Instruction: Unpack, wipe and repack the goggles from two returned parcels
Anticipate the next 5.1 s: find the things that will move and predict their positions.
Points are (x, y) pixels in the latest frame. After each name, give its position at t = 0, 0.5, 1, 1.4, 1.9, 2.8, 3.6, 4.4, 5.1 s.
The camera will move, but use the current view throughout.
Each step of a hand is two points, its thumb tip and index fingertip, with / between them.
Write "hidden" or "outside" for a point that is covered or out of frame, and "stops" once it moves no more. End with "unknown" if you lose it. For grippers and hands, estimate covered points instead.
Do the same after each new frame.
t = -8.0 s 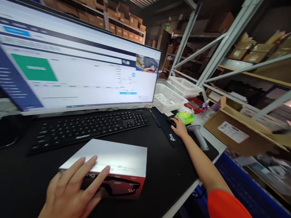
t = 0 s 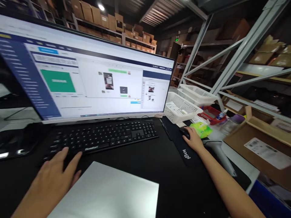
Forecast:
left hand: (74, 171)/(74, 154) (74, 170)/(77, 155) (75, 171)/(78, 155) (76, 171)/(79, 154) (75, 171)/(80, 154) (78, 174)/(79, 154) (76, 176)/(78, 155) (73, 177)/(78, 154) (75, 174)/(79, 156)

